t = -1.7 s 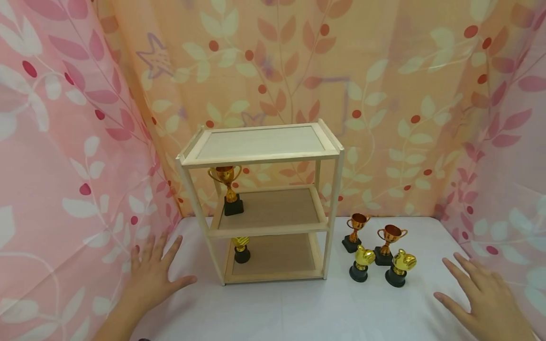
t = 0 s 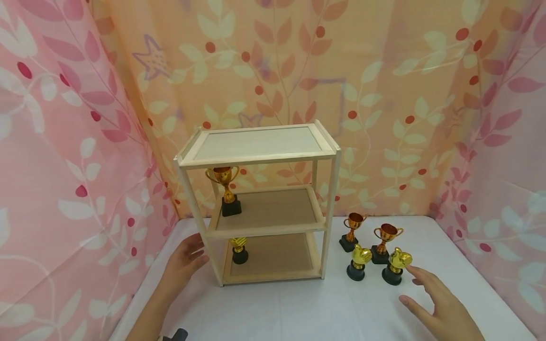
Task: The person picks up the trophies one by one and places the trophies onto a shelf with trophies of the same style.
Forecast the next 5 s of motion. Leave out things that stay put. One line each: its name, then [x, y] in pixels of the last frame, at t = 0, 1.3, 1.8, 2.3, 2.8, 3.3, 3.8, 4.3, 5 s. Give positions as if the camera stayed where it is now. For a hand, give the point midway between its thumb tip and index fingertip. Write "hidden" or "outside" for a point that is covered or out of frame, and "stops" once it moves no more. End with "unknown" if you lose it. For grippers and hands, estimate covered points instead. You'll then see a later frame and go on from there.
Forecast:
gold thumbs-up trophy: [358, 262] [358, 262] [358, 262] [359, 261] [359, 262] [358, 263] [355, 261] [332, 269] [300, 267]
left hand: [203, 246] [210, 255] stops
right hand: [402, 286] [372, 273] [366, 270] [360, 269] [360, 270] [356, 272] [353, 272] [331, 277] [300, 277]

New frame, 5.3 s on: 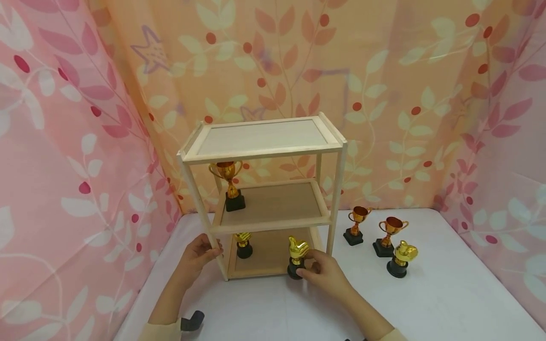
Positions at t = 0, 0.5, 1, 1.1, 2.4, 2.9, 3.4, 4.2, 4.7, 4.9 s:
gold thumbs-up trophy: [297, 257] [287, 250] [277, 245] [275, 244] [263, 243] stops
right hand: [298, 266] [287, 259] [277, 251] [276, 249] [263, 245] [262, 245] [263, 245] [271, 248] [279, 260] [283, 266]

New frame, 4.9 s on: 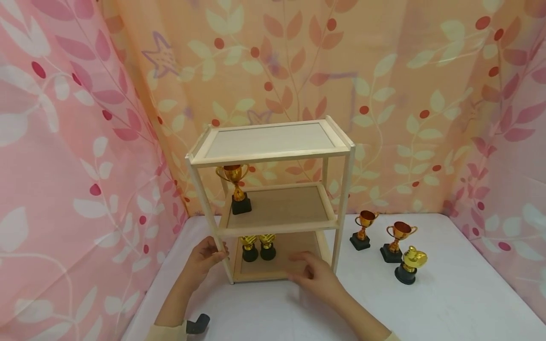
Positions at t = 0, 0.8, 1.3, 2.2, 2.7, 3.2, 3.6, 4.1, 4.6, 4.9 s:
right hand: [289, 269] [317, 280] [340, 270] [385, 258] [411, 251] [424, 252] [428, 257] [422, 267] [414, 271] [411, 273]

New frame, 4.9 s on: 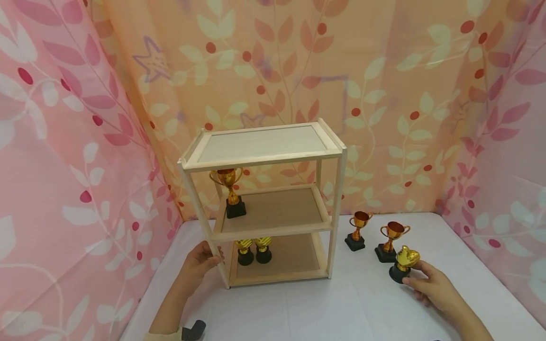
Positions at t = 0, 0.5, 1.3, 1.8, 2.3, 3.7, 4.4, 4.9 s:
gold thumbs-up trophy: [404, 263] [404, 264] [405, 264] [407, 263] [408, 260] [375, 252] [341, 265] [322, 268]
right hand: [406, 272] [405, 271] [405, 271] [406, 270] [408, 268] [374, 259] [341, 269] [324, 274]

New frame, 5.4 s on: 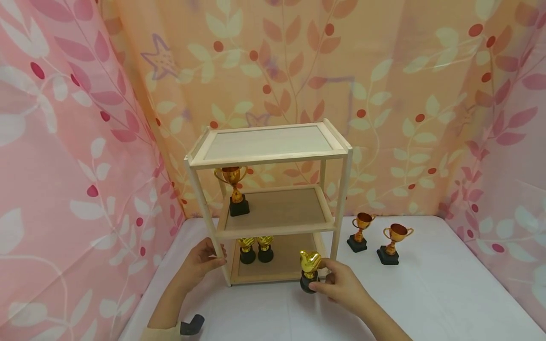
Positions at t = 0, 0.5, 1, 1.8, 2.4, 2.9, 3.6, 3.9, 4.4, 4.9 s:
gold thumbs-up trophy: [310, 270] [298, 260] [292, 254] [289, 248] stops
right hand: [309, 278] [298, 268] [293, 260] [287, 250] [286, 251] [285, 250] [283, 249] [285, 249] [288, 251] [292, 261]

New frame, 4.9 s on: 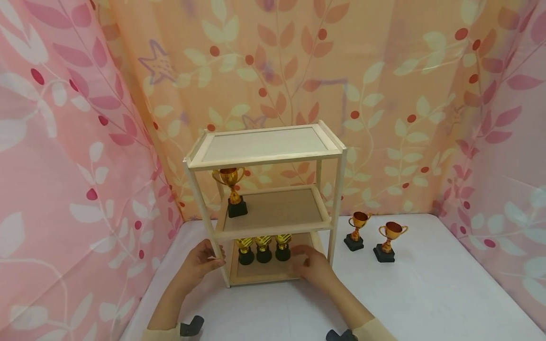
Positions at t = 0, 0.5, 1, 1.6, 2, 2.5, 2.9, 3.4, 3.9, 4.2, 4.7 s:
right hand: [291, 260] [290, 270] [301, 275] [330, 266] [355, 250] [391, 227] [410, 222] [420, 227] [410, 238] [402, 245] [395, 249]

